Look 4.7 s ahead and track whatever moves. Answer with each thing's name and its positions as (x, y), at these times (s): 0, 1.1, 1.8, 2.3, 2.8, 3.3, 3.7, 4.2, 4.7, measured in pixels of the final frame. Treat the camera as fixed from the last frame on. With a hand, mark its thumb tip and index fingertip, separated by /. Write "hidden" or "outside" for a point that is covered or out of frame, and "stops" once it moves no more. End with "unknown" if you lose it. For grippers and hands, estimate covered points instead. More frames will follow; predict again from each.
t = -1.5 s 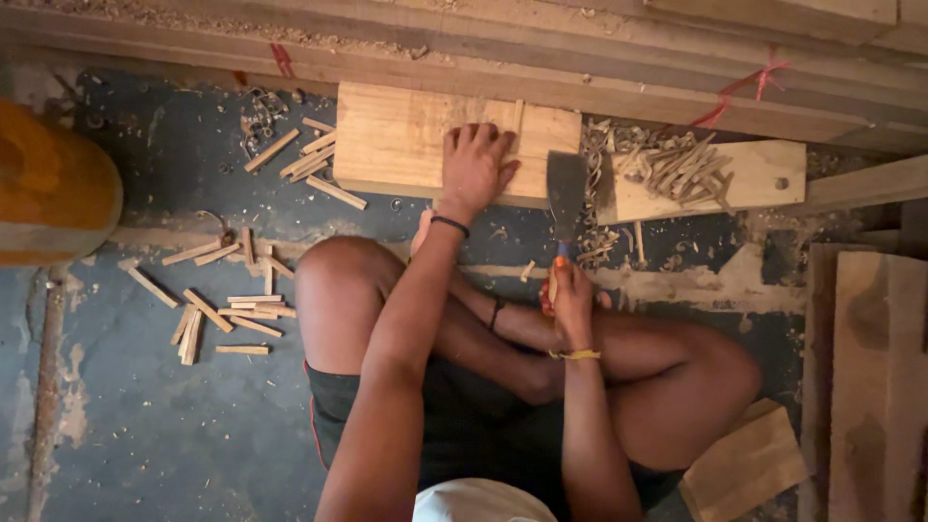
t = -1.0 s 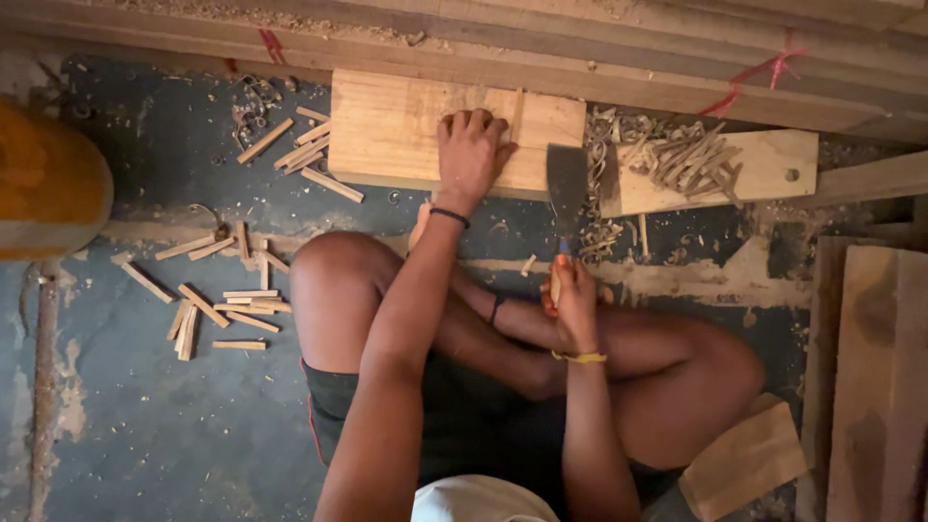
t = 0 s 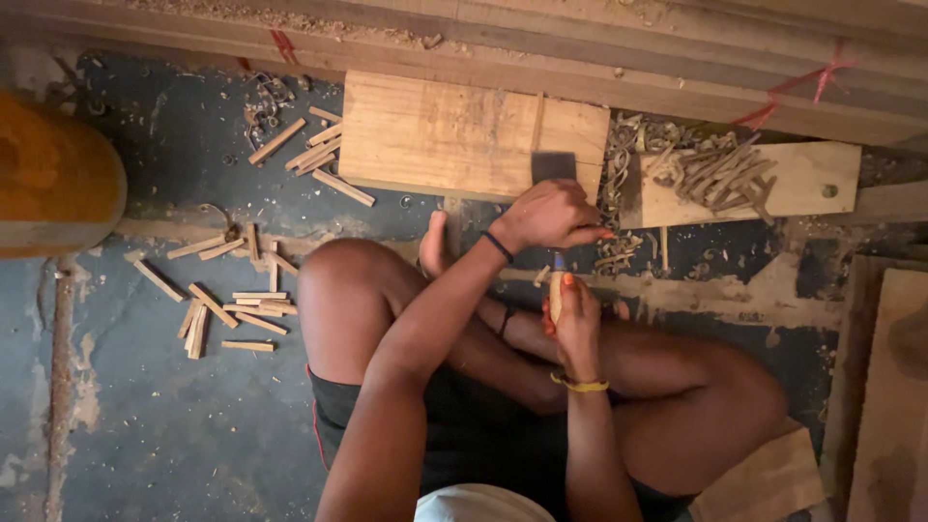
wide-blade chisel with wooden handle: (557, 239) (549, 204) (562, 187) (559, 239) (553, 233) stops
left hand: (607, 238)/(580, 229) (593, 199)/(574, 190) (607, 174)/(600, 167) (606, 235)/(588, 229) (598, 227)/(588, 219) (605, 227)/(580, 222) (607, 223)/(582, 219) (594, 215)/(587, 212) (598, 214)/(589, 214)
right hand: (570, 274)/(553, 289) (549, 247)/(533, 260) (572, 221)/(549, 236) (573, 272)/(558, 290) (566, 270)/(551, 281) (571, 268)/(556, 283) (573, 266)/(557, 283) (555, 265)/(538, 279) (564, 264)/(551, 289)

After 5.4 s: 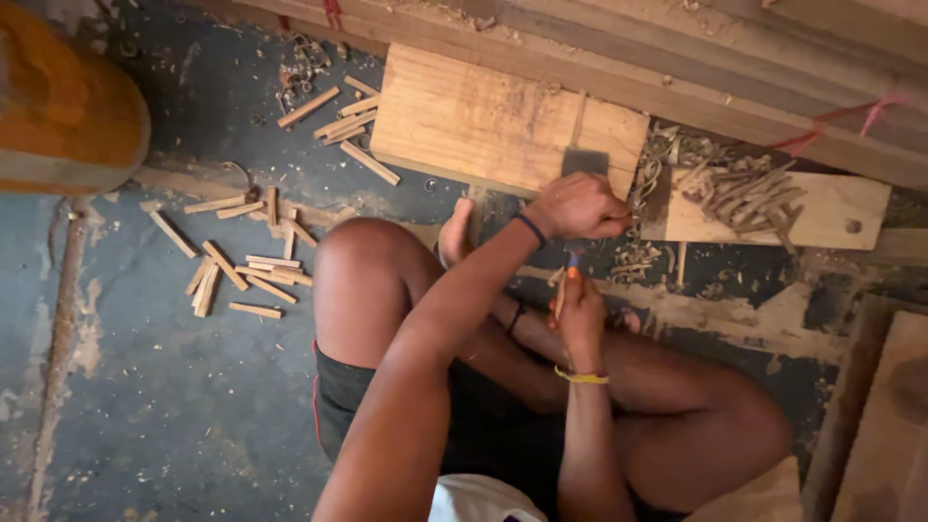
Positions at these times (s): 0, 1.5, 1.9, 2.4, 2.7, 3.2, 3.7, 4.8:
wide-blade chisel with wooden handle: (577, 233) (583, 247) (577, 250) (579, 243) (583, 244) (582, 239) (573, 239) (581, 199)
left hand: (624, 226)/(613, 221) (635, 248)/(622, 241) (630, 251)/(611, 244) (626, 249)/(631, 246) (635, 251)/(624, 245) (636, 243)/(616, 239) (623, 232)/(615, 229) (633, 200)/(617, 199)
right hand: (574, 270)/(559, 286) (592, 282)/(573, 297) (583, 285)/(567, 300) (586, 281)/(569, 294) (590, 282)/(570, 294) (588, 281)/(570, 292) (570, 275)/(555, 293) (573, 232)/(554, 255)

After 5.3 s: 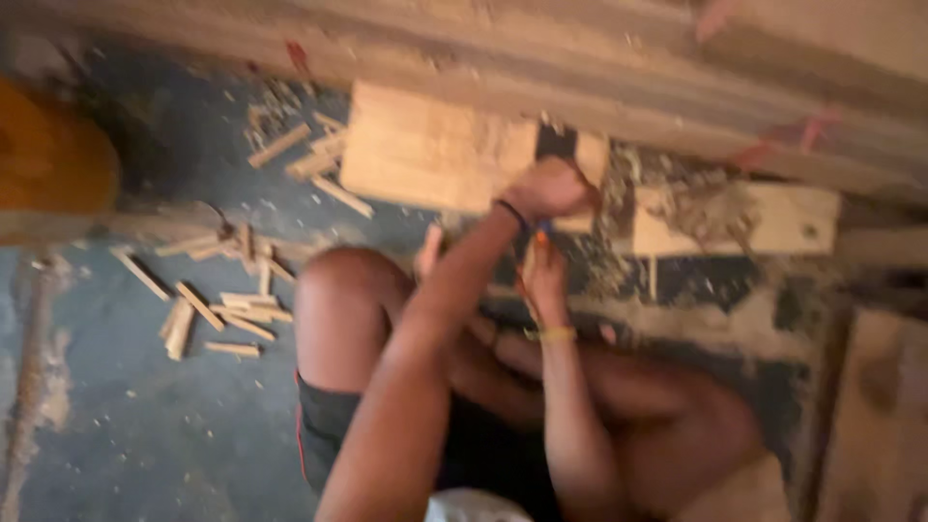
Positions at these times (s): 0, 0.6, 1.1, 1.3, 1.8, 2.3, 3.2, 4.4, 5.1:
wide-blade chisel with wooden handle: (547, 210) (555, 236) (563, 248) (578, 255) (595, 249) (537, 263) (542, 235) (581, 240) (592, 257)
left hand: (594, 216)/(588, 212) (512, 208)/(516, 173) (521, 193)/(517, 172) (523, 188)/(513, 175) (528, 179)/(519, 140) (591, 268)/(583, 244) (584, 229)/(571, 225) (522, 187)/(514, 153) (524, 191)/(523, 165)
right hand: (542, 236)/(527, 260) (559, 259)/(539, 276) (561, 280)/(550, 292) (581, 287)/(569, 299) (586, 287)/(595, 298) (544, 301)/(527, 313) (537, 272)/(530, 293) (572, 267)/(562, 286) (586, 289)/(585, 302)

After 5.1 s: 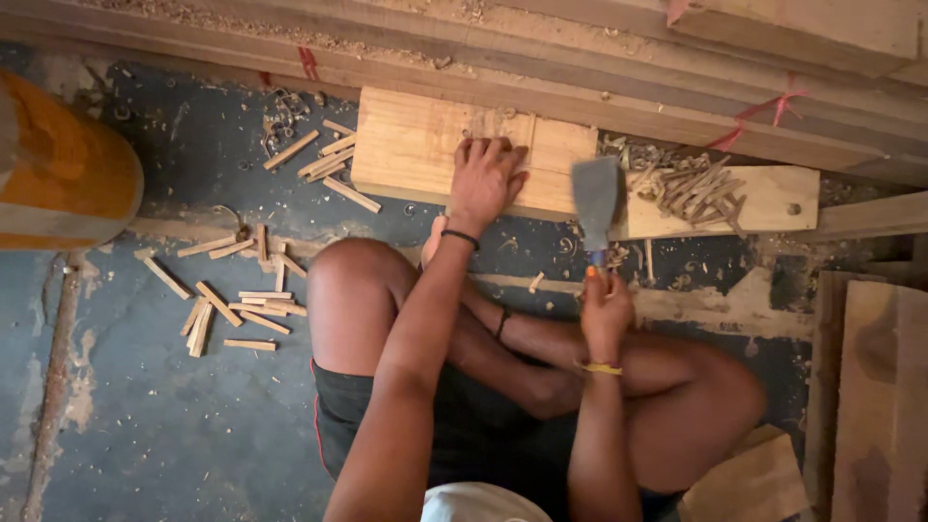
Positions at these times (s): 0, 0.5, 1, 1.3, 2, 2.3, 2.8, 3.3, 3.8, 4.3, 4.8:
wide-blade chisel with wooden handle: (596, 238) (590, 241) (594, 236) (580, 237) (565, 244) (565, 240) (559, 240) (552, 234) (556, 213) (552, 193) (589, 214)
thin shaved wooden peg: (529, 139) (535, 137) (538, 138) (534, 135) (542, 125) (542, 125) (542, 125) (542, 125) (542, 125) hidden hidden
left hand: (526, 175)/(524, 150) (529, 166)/(526, 135) (530, 169)/(527, 124) (529, 165)/(523, 130) (614, 246)/(597, 235) (611, 235)/(587, 232) (603, 225)/(583, 224) (592, 220)/(582, 220) (599, 207)/(580, 205) (599, 179)/(581, 178) (552, 185)/(549, 157)
right hand: (591, 269)/(591, 283) (593, 275)/(584, 278) (598, 273)/(589, 276) (588, 273)/(577, 278) (579, 279)/(567, 292) (581, 277)/(568, 287) (574, 276)/(561, 290) (554, 266)/(541, 283) (554, 247)/(542, 264) (552, 223)/(539, 243) (589, 248)/(575, 261)

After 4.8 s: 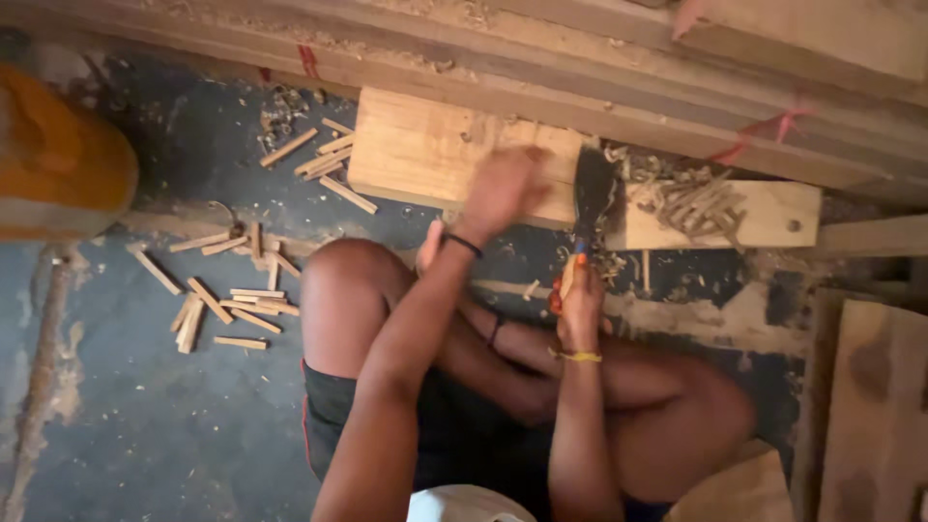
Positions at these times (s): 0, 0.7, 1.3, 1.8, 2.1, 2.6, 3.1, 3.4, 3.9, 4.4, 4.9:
wide-blade chisel with wooden handle: (586, 226) (581, 248) (553, 243) (542, 246) (545, 238) (548, 207) (558, 206) (565, 234) (563, 231) (568, 219) (590, 250)
thin shaved wooden peg: hidden (522, 150) (516, 128) (516, 128) (516, 128) (516, 128) (537, 147) (548, 157) (709, 176) hidden hidden
left hand: (549, 197)/(547, 169) (524, 184)/(516, 159) (583, 231)/(582, 187) (584, 239)/(585, 218) (581, 224)/(585, 219) (581, 190)/(586, 190) (557, 199)/(572, 178) (550, 180)/(533, 146) (612, 188)/(610, 177) (761, 188)/(743, 162) (247, 314)/(243, 317)
right hand: (585, 260)/(570, 272) (583, 282)/(571, 294) (559, 279)/(544, 291) (548, 279)/(534, 297) (544, 275)/(531, 292) (542, 239)/(531, 261) (559, 239)/(544, 250) (558, 258)/(548, 274) (559, 262)/(549, 279) (561, 259)/(550, 270) (578, 276)/(567, 291)

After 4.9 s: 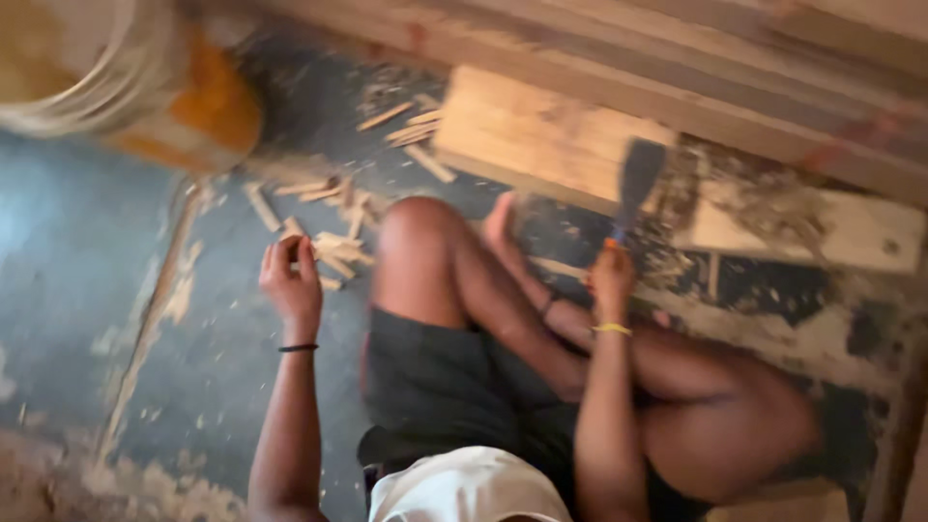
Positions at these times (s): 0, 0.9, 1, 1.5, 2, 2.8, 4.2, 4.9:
wide-blade chisel with wooden handle: (626, 218) (587, 202) (591, 201) (596, 200) (595, 203) (599, 209) (598, 205) (601, 201)
left hand: (305, 242)/(301, 245) (243, 293)/(211, 278) (268, 324)/(251, 323) (364, 428)/(356, 430) (367, 412)/(361, 414) (373, 408)/(369, 409) (253, 254)/(244, 253) (272, 282)/(266, 272)
right hand: (613, 242)/(601, 258) (581, 223)/(571, 237) (585, 224)/(575, 239) (588, 220)/(579, 238) (585, 226)/(575, 242) (590, 232)/(580, 248) (591, 226)/(583, 243) (589, 224)/(580, 241)

